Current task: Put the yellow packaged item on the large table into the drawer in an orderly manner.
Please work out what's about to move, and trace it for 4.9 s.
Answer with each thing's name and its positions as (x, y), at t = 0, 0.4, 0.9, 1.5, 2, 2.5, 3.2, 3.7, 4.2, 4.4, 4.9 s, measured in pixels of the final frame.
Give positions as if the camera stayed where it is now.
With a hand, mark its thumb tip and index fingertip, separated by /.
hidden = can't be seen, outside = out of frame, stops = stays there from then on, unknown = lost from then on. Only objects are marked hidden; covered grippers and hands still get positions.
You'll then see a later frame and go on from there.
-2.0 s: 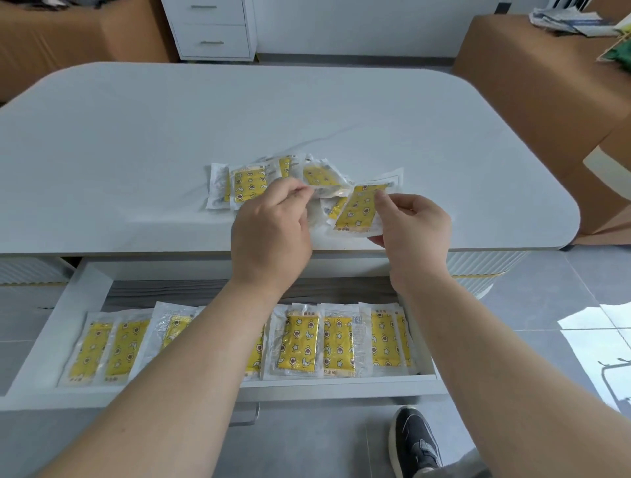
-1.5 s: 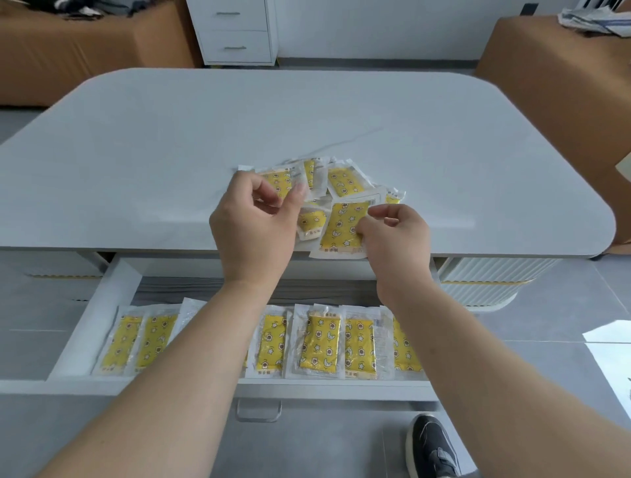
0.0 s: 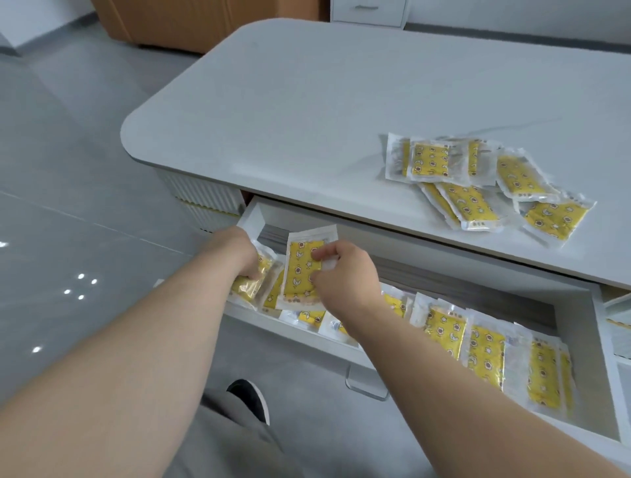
yellow packet in clear wrapper: (304, 270) (301, 265) (269, 279) (275, 282) stops
yellow packet in clear wrapper: (471, 204) (471, 204) (471, 204) (471, 204) (468, 202) (473, 219) (458, 182) (412, 191) (351, 261) (343, 276) (331, 299)
yellow packet in clear wrapper: (439, 202) (439, 202) (439, 202) (439, 202) (438, 200) (448, 232) (428, 187) (338, 226) (291, 278) (293, 282) (291, 291)
left hand: (258, 280)/(239, 266) (282, 251)/(274, 237) (284, 274)/(287, 246) (299, 247)/(302, 237) (427, 240)/(440, 211) (433, 237)/(446, 215) (441, 154)/(421, 180) (337, 234)/(359, 187) (288, 275)/(299, 252) (301, 274)/(303, 249) (290, 259)/(308, 242)
right hand: (322, 279)/(311, 254) (318, 270)/(310, 253) (300, 288)/(284, 279) (376, 246)/(359, 250) (475, 259)/(478, 207) (477, 239)/(483, 236) (511, 193)/(505, 170) (432, 210)/(427, 195) (378, 240)/(374, 225) (373, 259)/(362, 235) (353, 280)/(341, 258)

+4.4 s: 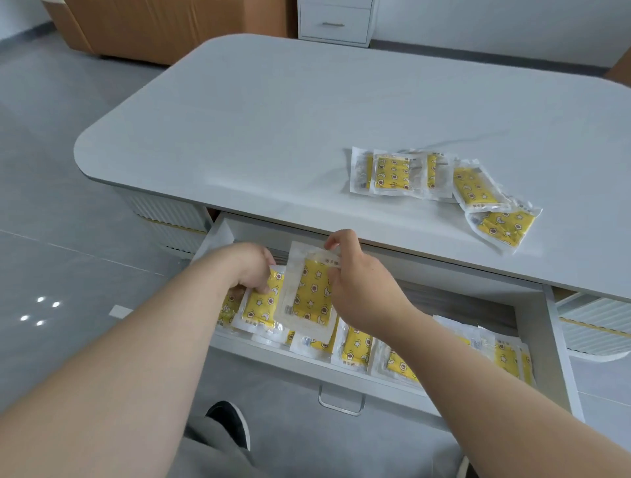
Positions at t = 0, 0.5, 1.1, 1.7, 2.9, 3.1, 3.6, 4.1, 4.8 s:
yellow packet in clear wrapper: (313, 291) (300, 313) (324, 328) stops
yellow packet in clear wrapper: (393, 172) (393, 172) (393, 172) (393, 172) (393, 199) (391, 211) (395, 236) (391, 234) (327, 312)
yellow packet in clear wrapper: (507, 226) (507, 226) (507, 226) (507, 226) (499, 232) (489, 236) (475, 243) (509, 216) (433, 209)
left hand: (270, 290)/(273, 264) (258, 276)/(277, 257) (269, 273)/(283, 259) (400, 220)/(403, 219) (414, 238)/(385, 218) (408, 237)/(384, 232) (403, 239)/(394, 227) (389, 239)/(394, 187) (333, 305)/(334, 292)
right hand: (340, 272)/(328, 250) (323, 294)/(310, 272) (327, 285)/(323, 264) (438, 238)/(440, 222) (441, 246)/(465, 244) (450, 244)/(463, 246) (475, 257)/(490, 217) (514, 260)/(526, 195) (451, 240)/(446, 196)

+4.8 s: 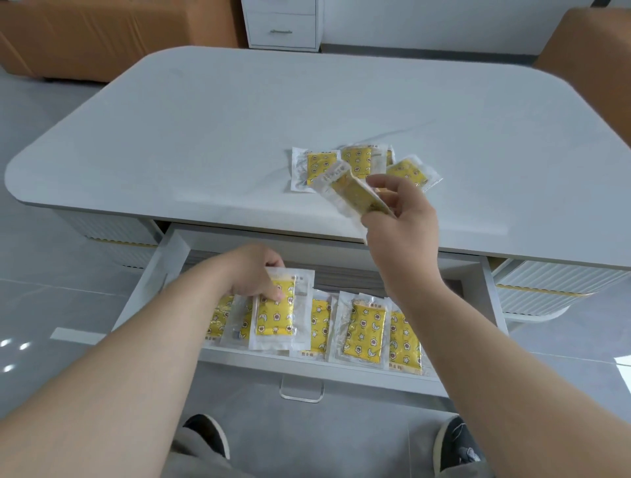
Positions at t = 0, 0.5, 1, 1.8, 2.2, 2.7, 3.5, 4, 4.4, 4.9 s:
yellow packet in clear wrapper: (277, 306) (275, 323) (277, 320) (277, 320) (277, 320) (277, 320) (277, 320) (277, 320) (277, 320) hidden
yellow packet in clear wrapper: (357, 196) (320, 271) (329, 325) stops
yellow packet in clear wrapper: (320, 168) (320, 168) (320, 168) (320, 168) (322, 170) (309, 186) (320, 220) (315, 230) (282, 302) (278, 310)
yellow packet in clear wrapper: (407, 174) (407, 174) (407, 174) (407, 174) (404, 178) (383, 214) (384, 222) (362, 221) (354, 303) (357, 329)
left hand: (284, 299)/(283, 287) (281, 305)/(280, 289) (267, 292)/(264, 270) (335, 204)/(323, 175) (344, 209)/(322, 169) (329, 218)/(310, 210) (330, 225)/(299, 196) (318, 220)/(304, 212) (281, 291)/(270, 276) (279, 303)/(260, 269)
right hand: (374, 223)/(362, 182) (316, 281)/(328, 261) (323, 327)/(339, 317) (380, 207)/(391, 203) (366, 202)/(387, 174) (384, 215)/(387, 203) (374, 239)/(419, 175) (363, 222)/(370, 202) (359, 307)/(358, 266) (378, 322)/(373, 284)

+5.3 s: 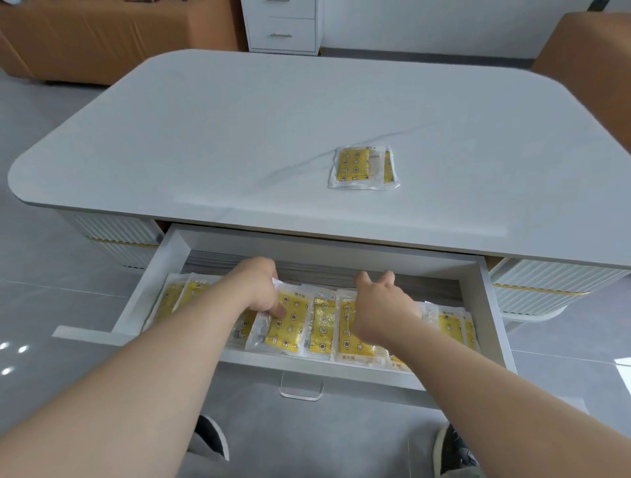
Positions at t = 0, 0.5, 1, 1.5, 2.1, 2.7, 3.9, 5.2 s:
yellow packet in clear wrapper: (353, 165) (353, 165) (353, 165) (363, 174) (356, 199) (339, 214) (334, 237) (181, 308)
yellow packet in clear wrapper: (388, 167) (388, 167) (388, 167) (399, 181) (394, 187) (391, 214) (372, 199) (262, 287)
left hand: (290, 316)/(273, 280) (319, 226)/(309, 223) (349, 205)/(350, 171) (359, 207)/(357, 179) (355, 214)/(338, 218) (345, 220)/(320, 203) (324, 205)/(334, 213) (180, 288)/(168, 283)
right hand: (375, 318)/(363, 284) (357, 235)/(378, 258) (374, 196)/(386, 174) (375, 200)/(384, 203) (378, 217)/(391, 204) (396, 220)/(401, 212) (361, 195)/(366, 201) (275, 282)/(254, 277)

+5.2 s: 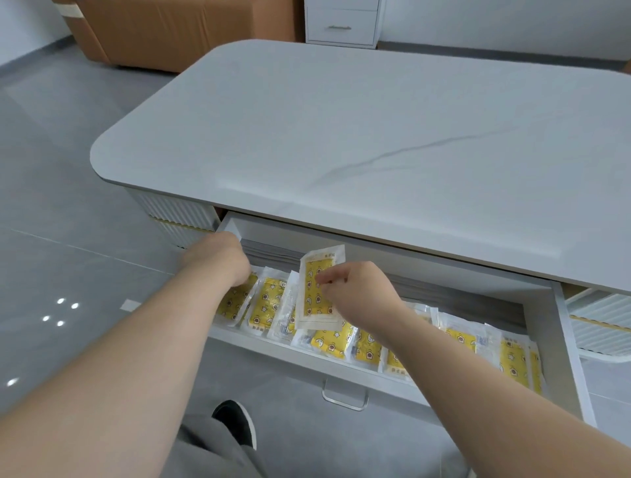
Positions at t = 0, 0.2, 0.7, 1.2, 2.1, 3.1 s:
white drawer with metal handle: (370, 323) (370, 323) (370, 323) (370, 323) (370, 323) (375, 262)
yellow packet in clear wrapper: (318, 287) (309, 287) (276, 290) (250, 303) (284, 282) hidden
left hand: (234, 276)/(224, 270) (243, 294)/(227, 283) (282, 279)/(275, 262) (259, 288)/(246, 256) (359, 377)/(411, 251) (362, 245)/(377, 231)
right hand: (331, 284)/(310, 275) (330, 290)/(304, 280) (298, 304)/(282, 288) (300, 303)/(288, 296) (409, 383)/(424, 253) (468, 295)/(466, 280)

